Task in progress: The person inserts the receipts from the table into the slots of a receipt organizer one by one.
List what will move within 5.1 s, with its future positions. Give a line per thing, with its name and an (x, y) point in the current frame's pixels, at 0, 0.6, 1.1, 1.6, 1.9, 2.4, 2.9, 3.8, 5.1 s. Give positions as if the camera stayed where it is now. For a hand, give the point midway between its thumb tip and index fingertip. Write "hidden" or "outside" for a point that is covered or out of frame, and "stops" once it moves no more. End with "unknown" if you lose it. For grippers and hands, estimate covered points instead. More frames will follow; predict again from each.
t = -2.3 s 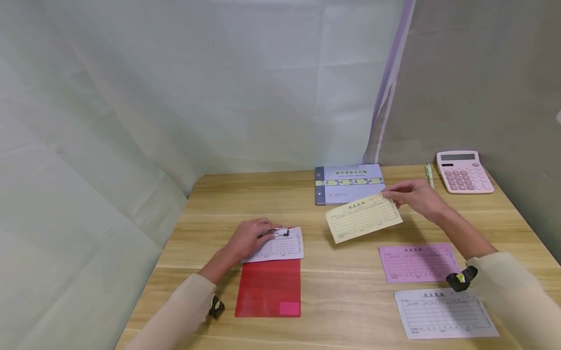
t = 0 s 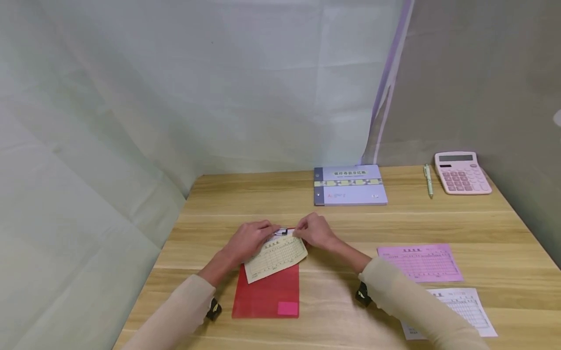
right hand: (285, 236) (284, 234) (286, 233) (287, 230) (288, 232) (286, 242) (285, 241) (296, 225) (405, 232)

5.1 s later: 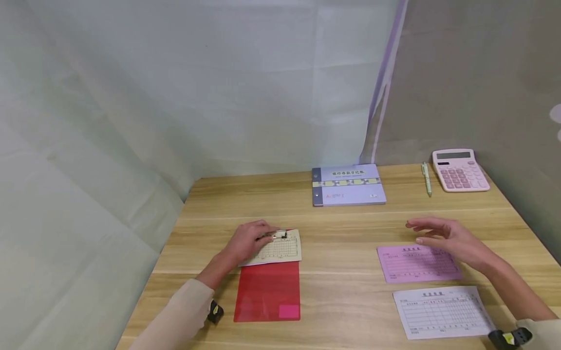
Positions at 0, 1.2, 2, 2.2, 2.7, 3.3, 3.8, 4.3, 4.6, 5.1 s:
pink paper receipt: (419, 263) (421, 261) (421, 260) (412, 254) (370, 237) (317, 251) (282, 264) (276, 261) (276, 260) (274, 253)
right hand: (404, 232) (432, 243) (432, 237) (423, 230) (381, 216) (324, 226) (291, 239) (286, 239) stops

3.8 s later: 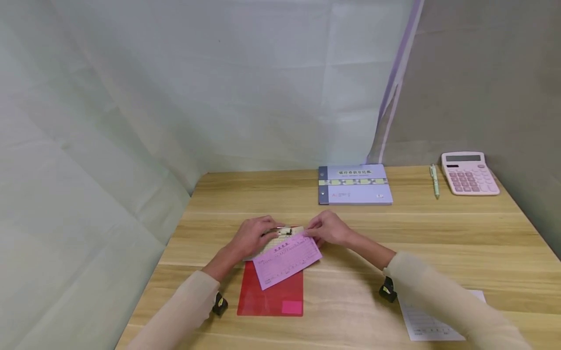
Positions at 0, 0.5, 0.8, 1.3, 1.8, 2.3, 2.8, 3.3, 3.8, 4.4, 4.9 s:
pink paper receipt: (287, 261) (281, 257) (280, 256) (279, 250) stops
right hand: (296, 236) (291, 236) (290, 237) (289, 235) (289, 236) (289, 237) (292, 229) (291, 238) (291, 238) (293, 231) (328, 204)

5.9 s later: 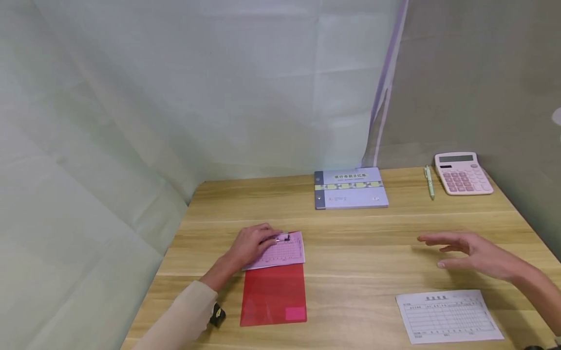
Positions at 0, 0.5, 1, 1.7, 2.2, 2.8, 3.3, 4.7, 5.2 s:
white paper receipt: (449, 317) (449, 317) (449, 317) (442, 308) (428, 284) (394, 267) (350, 256) (300, 262) (288, 266)
right hand: (420, 250) (446, 273) (453, 288) (450, 284) (438, 263) (401, 242) (358, 234) (309, 237) (300, 242)

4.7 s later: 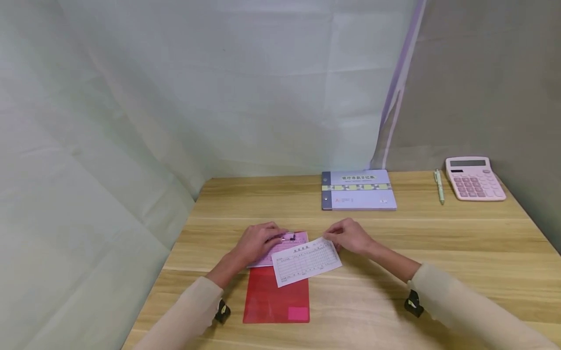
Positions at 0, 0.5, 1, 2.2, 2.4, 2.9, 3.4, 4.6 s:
white paper receipt: (306, 262) (294, 265) (283, 259) (282, 251) stops
right hand: (315, 238) (305, 242) (295, 241) (294, 238) (293, 237) (293, 237) (293, 237) (294, 246)

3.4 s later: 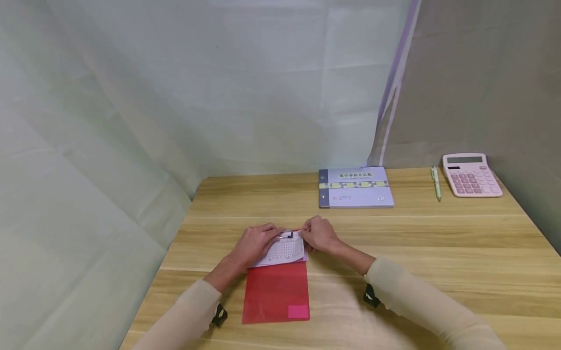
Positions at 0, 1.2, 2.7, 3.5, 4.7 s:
right hand: (290, 235) (291, 244) (292, 246) (291, 246) (320, 228)

